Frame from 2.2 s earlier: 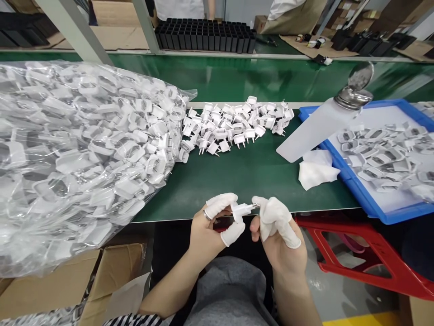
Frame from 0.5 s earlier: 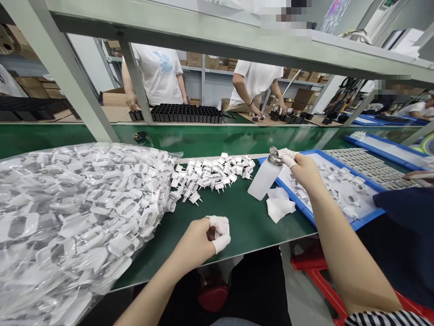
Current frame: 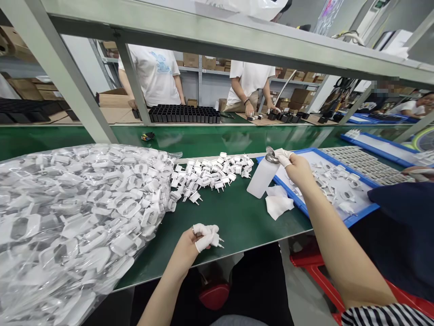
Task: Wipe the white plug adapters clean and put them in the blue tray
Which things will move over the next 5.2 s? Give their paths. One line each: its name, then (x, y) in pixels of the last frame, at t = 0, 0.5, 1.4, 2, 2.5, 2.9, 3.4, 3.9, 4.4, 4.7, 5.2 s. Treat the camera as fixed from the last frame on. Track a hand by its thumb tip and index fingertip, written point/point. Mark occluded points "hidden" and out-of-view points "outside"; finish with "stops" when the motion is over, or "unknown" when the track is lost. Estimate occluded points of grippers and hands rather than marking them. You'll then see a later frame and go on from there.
white plug adapter: (214, 239) (213, 244) (222, 226) (219, 227) (220, 237) (224, 240) (227, 243) (223, 241) (226, 251) (228, 244) (224, 243)
white wiping cloth: (281, 156) (282, 156) (284, 155) (249, 228) (233, 248) (240, 253) (236, 242) (236, 250) (232, 266) (228, 257) (228, 259)
left hand: (216, 233)/(210, 239) (215, 240)/(206, 246) (207, 221)/(214, 221) (215, 232)/(213, 220) (222, 252)/(210, 231) (224, 255)/(212, 232) (234, 264)/(221, 233) (229, 260)/(216, 230) (223, 262)/(219, 239) (212, 256)/(220, 238) (211, 240)/(218, 228)

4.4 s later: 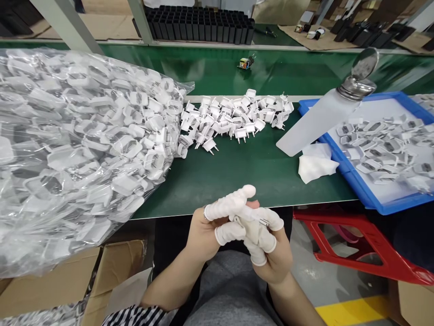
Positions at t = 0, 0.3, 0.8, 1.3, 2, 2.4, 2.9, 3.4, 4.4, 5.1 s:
white plug adapter: (248, 216) (251, 207) (245, 204) (239, 197) (240, 198) (245, 201) (246, 203) (245, 202) (251, 212) (253, 210)
white wiping cloth: (253, 232) (249, 222) (248, 222) (248, 219) (259, 218) (253, 215) (261, 224) (250, 225) (260, 219) (262, 221)
left hand: (243, 228)/(241, 201) (228, 217)/(240, 198) (228, 199)/(238, 184) (234, 201)/(231, 187) (232, 193)/(237, 184) (243, 202)/(243, 191) (244, 200)/(247, 194) (242, 200)/(244, 192) (252, 230)/(246, 196) (254, 226)/(256, 199)
right hand: (250, 235)/(239, 219) (244, 227)/(234, 213) (252, 225)/(235, 217) (249, 226)/(238, 214) (258, 226)/(247, 214) (252, 223)/(241, 214) (257, 230)/(253, 216) (252, 230)/(243, 221) (258, 231)/(252, 235) (260, 231)/(246, 223)

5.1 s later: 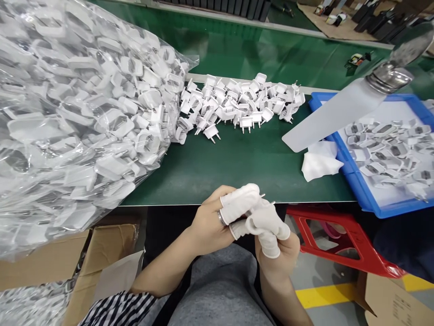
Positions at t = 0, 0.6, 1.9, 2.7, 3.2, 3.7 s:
white plug adapter: (256, 206) (251, 209) (255, 205) (257, 209) (251, 212) (243, 213)
white wiping cloth: (265, 218) (264, 221) (262, 218) (265, 217) (252, 234) (247, 243)
left hand: (255, 223)/(263, 195) (249, 230)/(245, 189) (251, 213)/(252, 192) (264, 230)/(255, 193) (254, 223)/(251, 192) (238, 218)/(261, 198)
right hand: (262, 229)/(247, 220) (263, 231)/(255, 226) (257, 219)/(255, 208) (269, 225)/(254, 223) (255, 238)/(240, 231) (258, 253)/(241, 234)

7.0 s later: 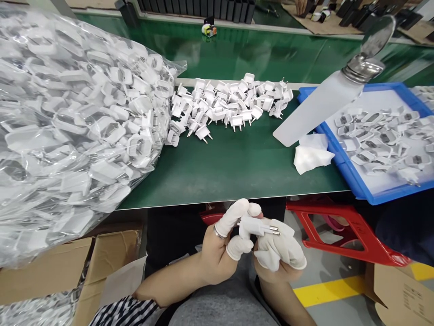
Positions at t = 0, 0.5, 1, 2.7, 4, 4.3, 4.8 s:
white plug adapter: (252, 226) (254, 224) (245, 211) (227, 205) (235, 180) (228, 185) (295, 176)
white wiping cloth: (273, 247) (262, 234) (254, 223) (254, 247) (253, 202) (243, 200) (318, 186)
left hand: (247, 242)/(242, 200) (252, 243)/(252, 201) (244, 223)/(246, 191) (218, 202)/(239, 194) (234, 193)/(237, 165) (229, 191)/(238, 183) (247, 163)/(250, 160)

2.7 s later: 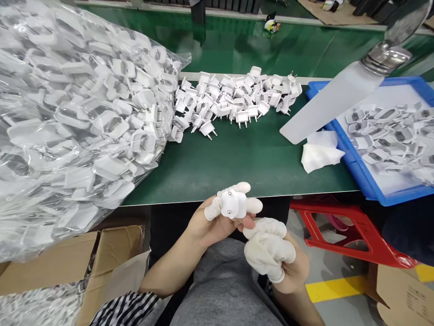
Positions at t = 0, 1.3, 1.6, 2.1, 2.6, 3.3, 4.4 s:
white plug adapter: (233, 204) (241, 179) (234, 183) (304, 175) hidden hidden hidden
white plug adapter: (207, 129) (207, 129) (207, 129) (207, 129) (224, 144) (211, 170) (202, 165)
white wiping cloth: (262, 249) (260, 201) (250, 199) (330, 186) (278, 180) (228, 175) (218, 188)
left hand: (225, 201)/(246, 193) (240, 191)/(243, 162) (234, 189)/(244, 181) (254, 161)/(257, 157) (221, 152)/(224, 152) (230, 190)/(228, 171) (210, 178)/(207, 162)
right hand: (267, 231)/(257, 246) (246, 205)/(241, 190) (249, 206)/(236, 196) (320, 183)/(315, 174) unknown

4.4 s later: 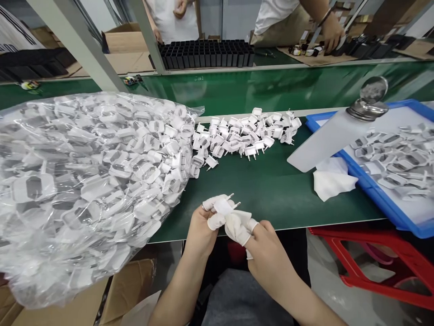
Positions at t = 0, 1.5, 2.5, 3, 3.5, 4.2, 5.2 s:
white plug adapter: (224, 206) (241, 244) (241, 246) (242, 239) (235, 238) (233, 260) (254, 289)
white wiping cloth: (237, 224) (250, 240) (251, 247) (249, 248) (248, 254) (277, 274) (256, 270)
left hand: (232, 218)/(226, 200) (262, 261)/(258, 252) (257, 257)/(257, 246) (254, 254)/(256, 245) (243, 251)/(241, 229) (238, 257)/(238, 243) (257, 299)/(267, 279)
right hand: (261, 245)/(229, 226) (270, 267)/(237, 256) (258, 270)/(231, 259) (253, 273)/(223, 255) (257, 280)/(238, 286) (290, 291)/(278, 306) (269, 303)/(250, 276)

